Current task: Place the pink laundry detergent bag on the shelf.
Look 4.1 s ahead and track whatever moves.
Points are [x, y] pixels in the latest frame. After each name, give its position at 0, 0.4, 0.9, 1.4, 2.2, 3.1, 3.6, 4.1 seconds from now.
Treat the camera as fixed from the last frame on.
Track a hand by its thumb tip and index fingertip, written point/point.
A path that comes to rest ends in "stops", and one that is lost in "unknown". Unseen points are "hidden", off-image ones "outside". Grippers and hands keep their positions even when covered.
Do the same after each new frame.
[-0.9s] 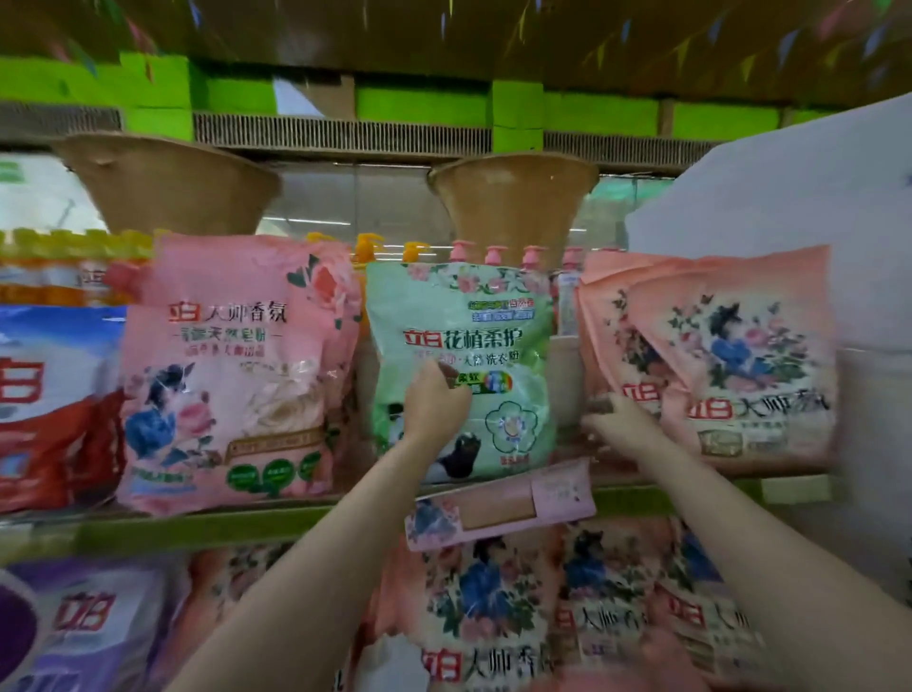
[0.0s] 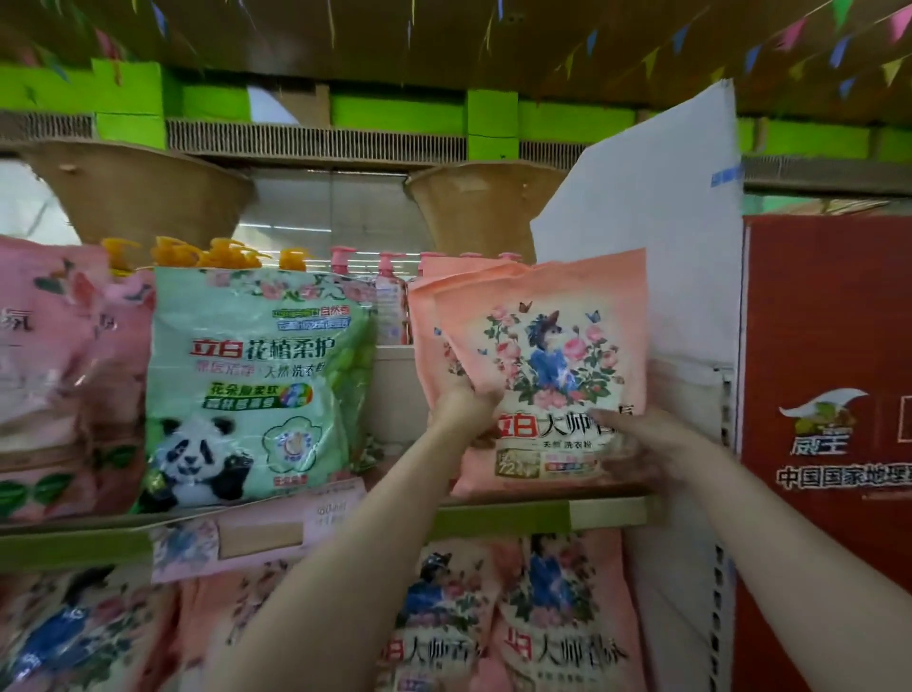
peach-pink floral detergent bag: [549, 374] [497, 335] [514, 374] [514, 375] [514, 371] [521, 376] stops
green panda detergent bag: [256, 385] [256, 385] [256, 385] [256, 385] [256, 385] [263, 390] [271, 390] [288, 386]
left hand: [501, 383]/[492, 389] [431, 329]/[436, 348] [457, 391]/[439, 408] [434, 321]/[429, 315] [437, 451]/[411, 434] [363, 312]/[361, 320] [285, 324]/[287, 335] [176, 384]/[191, 370]
right hand: [590, 422]/[594, 421] [534, 373]/[560, 350] [553, 415]/[569, 408] [602, 378]/[595, 370] [573, 437]/[587, 384] [328, 436]/[341, 428] [339, 429]/[346, 427] [360, 396]/[360, 388]

